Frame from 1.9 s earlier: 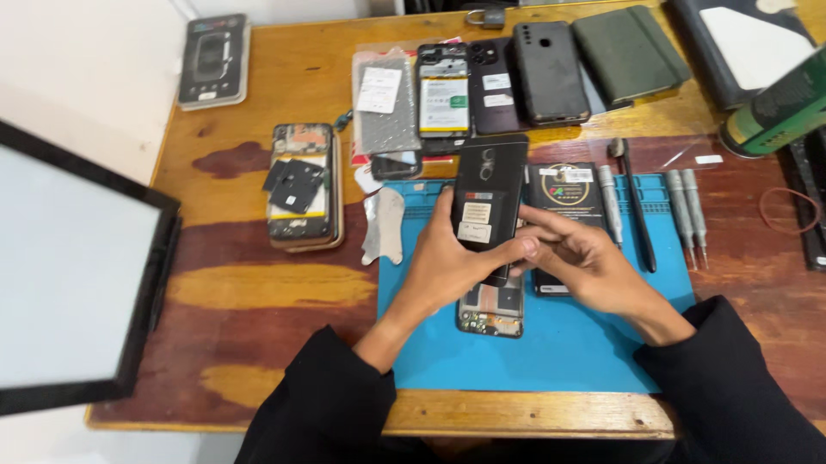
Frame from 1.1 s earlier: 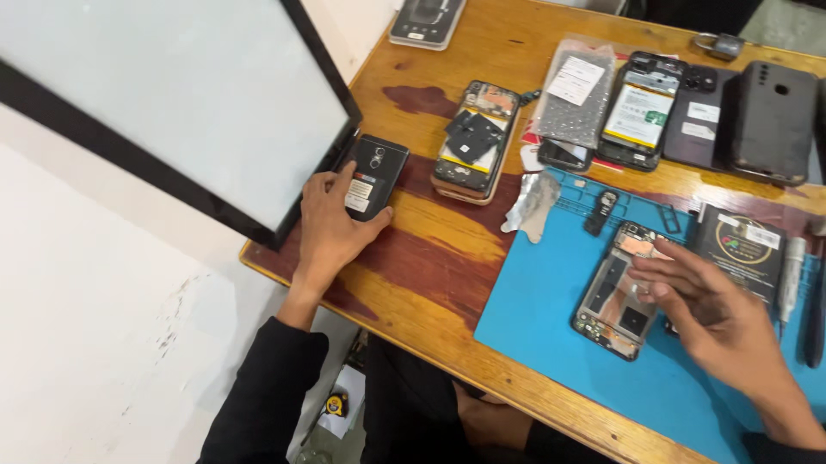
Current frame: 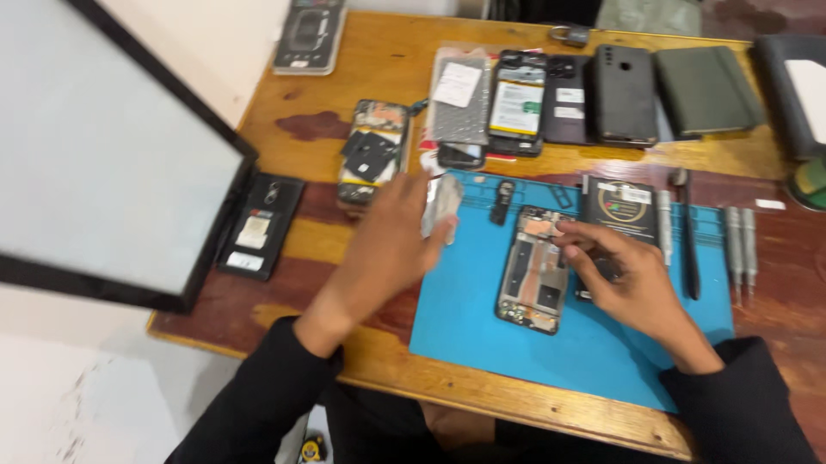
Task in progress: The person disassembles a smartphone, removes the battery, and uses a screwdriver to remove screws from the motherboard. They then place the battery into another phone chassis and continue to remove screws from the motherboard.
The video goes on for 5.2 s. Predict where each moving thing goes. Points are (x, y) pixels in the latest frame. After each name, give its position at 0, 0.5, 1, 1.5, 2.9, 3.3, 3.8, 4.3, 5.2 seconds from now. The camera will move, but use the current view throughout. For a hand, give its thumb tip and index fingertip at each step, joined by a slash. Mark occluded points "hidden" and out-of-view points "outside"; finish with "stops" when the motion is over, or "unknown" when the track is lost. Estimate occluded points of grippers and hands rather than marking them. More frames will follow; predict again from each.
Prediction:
open phone chassis with copper-shielded motherboard: (536, 269) (534, 269) (544, 261) (552, 236) (557, 239) (585, 243) (606, 244) (499, 258) (527, 277)
flat black battery box with round logo: (619, 229) (619, 229) (619, 229) (619, 229) (619, 229) (619, 229) (619, 229) (616, 233) (661, 225)
left hand: (453, 221)/(429, 172) (512, 259)/(498, 239) (516, 253)/(510, 236) (520, 235)/(520, 218) (526, 230)/(532, 210) (545, 254)/(565, 211) (561, 269)/(581, 232) (492, 251)/(504, 228) (528, 255)/(530, 226)
right hand: (568, 255)/(559, 225) (546, 284)/(578, 284) (562, 262)/(574, 268) (574, 245)/(583, 226) (564, 260)/(571, 229) (573, 267)/(584, 203) (620, 238)/(574, 216) (575, 260)/(572, 223) (576, 262)/(574, 250)

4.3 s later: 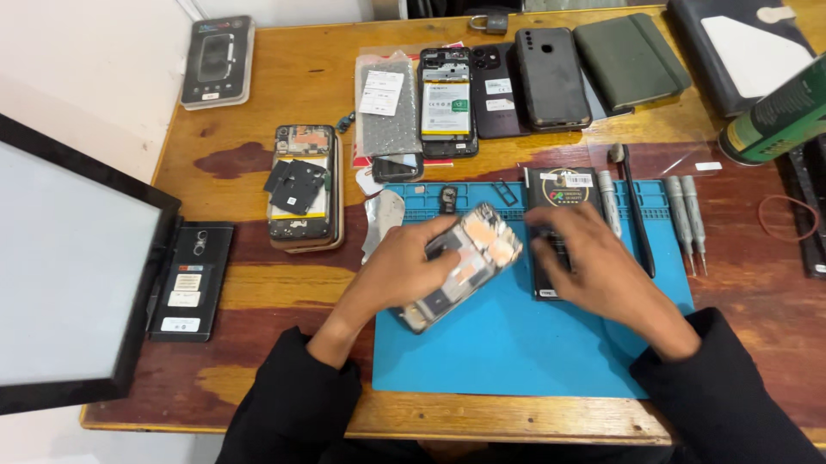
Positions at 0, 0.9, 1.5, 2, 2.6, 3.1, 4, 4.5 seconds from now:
open phone chassis with copper-shielded motherboard: (457, 267) (489, 281) (500, 276) (492, 279) (477, 285) (482, 283) stops
white OPPO battery with yellow edges: (445, 107) (445, 107) (445, 107) (445, 107) (445, 107) (445, 107) (463, 108) (580, 214)
grey phone back cover: (445, 93) (445, 93) (445, 93) (445, 93) (445, 93) (445, 93) (461, 94) (576, 197)
black and silver motherboard cover plate: (445, 66) (445, 66) (445, 66) (445, 66) (445, 66) (445, 66) (460, 66) (569, 156)
flat black battery box with round logo: (564, 226) (602, 216) stops
left hand: (452, 258)/(461, 231) (487, 256)/(485, 226) (333, 191)/(286, 177) (349, 171)/(301, 150) (458, 243)/(447, 222) (460, 238)/(450, 221) (448, 229)/(443, 212) (472, 301)/(460, 241)
right hand: (534, 253)/(526, 216) (537, 255)/(532, 242) (533, 260)/(530, 245) (527, 263)/(522, 249) (508, 263)/(504, 252) (492, 217)/(491, 208) (486, 110)/(492, 108) (618, 225)/(615, 215)

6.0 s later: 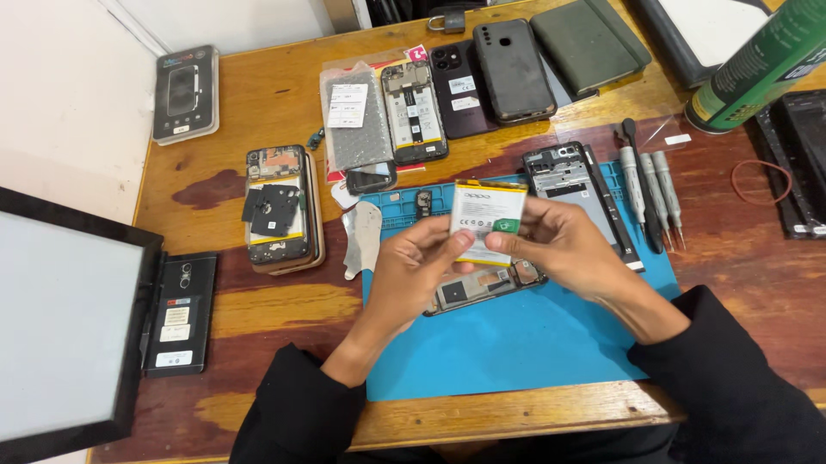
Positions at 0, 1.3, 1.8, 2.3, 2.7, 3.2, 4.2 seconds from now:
white OPPO battery with yellow edges: (487, 223) (449, 215) (465, 272) stops
left hand: (467, 242)/(476, 226) (449, 261)/(449, 205) (451, 313)/(459, 270) (459, 313)/(469, 272) (455, 293)/(468, 272) (462, 308)/(468, 255) (468, 290)/(465, 243)
right hand: (498, 239)/(488, 219) (477, 309)/(466, 269) (512, 348)/(482, 304) (510, 347)/(481, 309) (501, 345)/(487, 316) (491, 299)/(478, 244) (501, 311)/(483, 234)

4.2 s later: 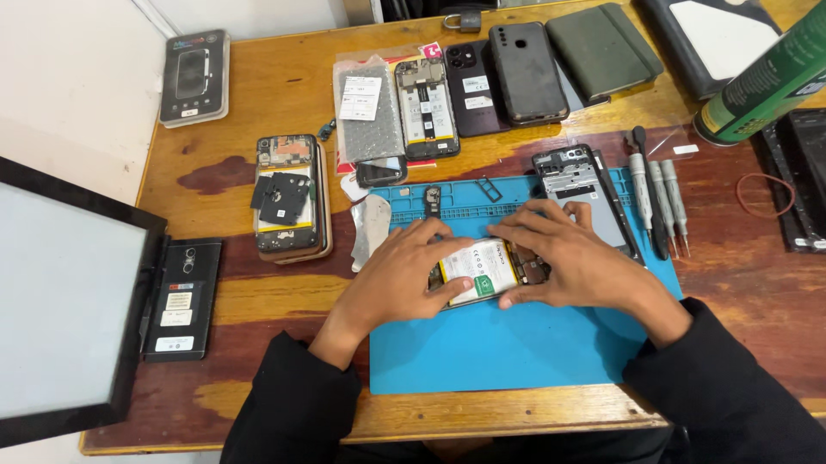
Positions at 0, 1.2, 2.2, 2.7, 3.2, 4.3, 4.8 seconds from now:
white OPPO battery with yellow edges: (478, 271) (482, 270) (478, 222) (479, 272) (482, 273) (470, 225) (480, 263)
left hand: (472, 289)/(471, 242) (482, 253)/(485, 236) (483, 269)/(462, 191) (474, 315)/(478, 259) (472, 312)/(475, 271) (445, 239)/(451, 223) (466, 286)/(474, 274)
right hand: (503, 311)/(488, 234) (500, 309)/(498, 232) (498, 275)/(482, 237) (509, 331)/(494, 313) (491, 334)/(507, 321) (499, 251)/(494, 229) (502, 239)/(494, 229)

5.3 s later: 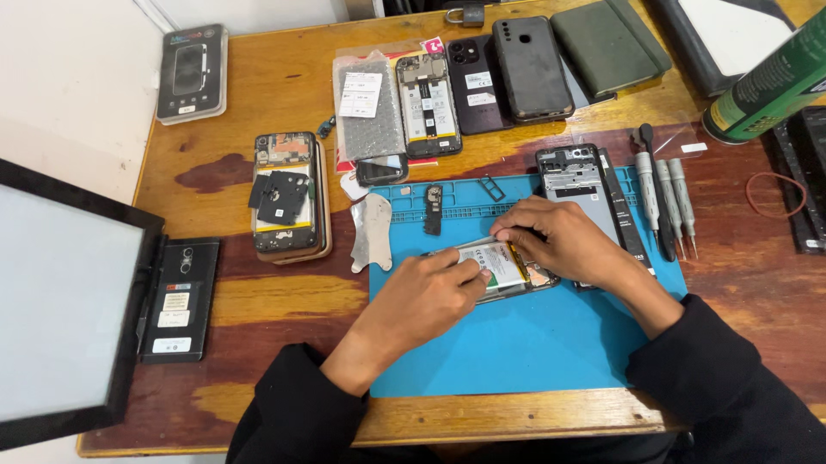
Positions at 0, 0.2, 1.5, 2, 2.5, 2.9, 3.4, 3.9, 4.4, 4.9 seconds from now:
open phone chassis with copper-shielded motherboard: (492, 268) (491, 269) (489, 268) (483, 269) (485, 271) (492, 268) (489, 266) (487, 267) (493, 268) (485, 237)
white OPPO battery with yellow edges: (485, 268) (487, 268) (480, 271) (478, 269) (478, 271) (484, 269) (483, 265) (478, 265) (481, 271) (483, 250)
left hand: (474, 293)/(479, 281) (479, 302)/(483, 280) (478, 289)/(491, 268) (478, 302)/(491, 273) (476, 300)/(483, 243) (489, 294)/(493, 252) (502, 304)/(526, 285) (502, 315)/(524, 281) (496, 282)/(486, 230) (484, 247)/(479, 218)
right hand: (508, 240)/(498, 231) (509, 238)/(498, 226) (517, 313)/(512, 298) (503, 295)/(507, 271) (504, 295)/(489, 249) (536, 244)/(529, 228) (547, 295)/(515, 231) (541, 301)/(515, 226) (543, 305)/(505, 211) (511, 262)/(512, 270)

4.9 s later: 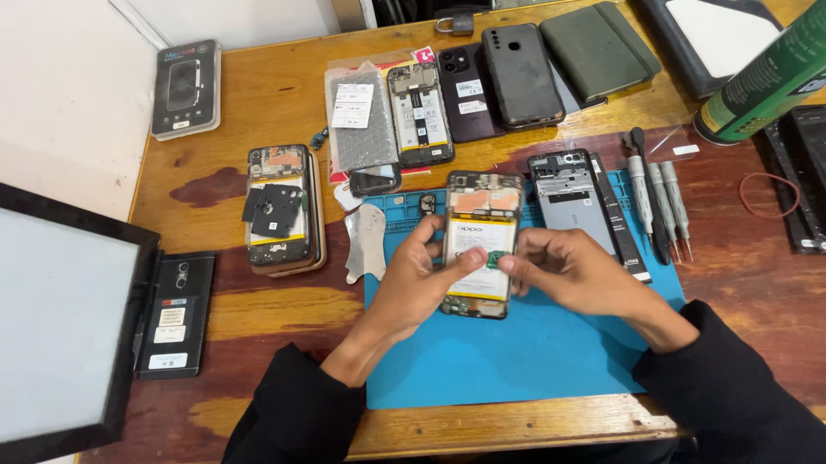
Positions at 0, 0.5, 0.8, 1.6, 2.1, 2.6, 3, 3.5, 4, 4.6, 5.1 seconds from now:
open phone chassis with copper-shielded motherboard: (480, 244) (474, 233) (461, 232) (441, 239) (436, 267) (465, 285) (463, 281) (466, 275) (472, 275) (469, 274) (464, 273)
white OPPO battery with yellow edges: (479, 256) (475, 245) (460, 244) (443, 249) (428, 275) (457, 289) (455, 284) (474, 281) (480, 278) (472, 280) (466, 280)
grey phone back cover: (572, 208) (571, 212) (570, 212) (527, 244) (599, 231) stops
black and silver motherboard cover plate: (563, 175) (563, 175) (563, 175) (523, 203) (597, 196) (596, 189) (514, 254) (506, 263) stops
left hand: (479, 254)/(474, 225) (473, 250)/(469, 211) (462, 242)/(460, 206) (447, 244)/(467, 217) (439, 283)/(439, 231) (470, 303)/(481, 250) (467, 297)/(467, 243) (512, 306)/(492, 241) (511, 287)/(497, 240) (501, 308)/(485, 228) (492, 315)/(486, 234)
right hand: (508, 268)/(509, 276) (591, 183)/(609, 171) (587, 207)/(612, 179) (559, 241)/(554, 179) (610, 231)/(617, 183) (611, 205)/(623, 192) (540, 265)/(534, 245) (517, 272)/(522, 253) (517, 266)/(510, 235) (675, 154)/(678, 166) (623, 208)/(644, 189)

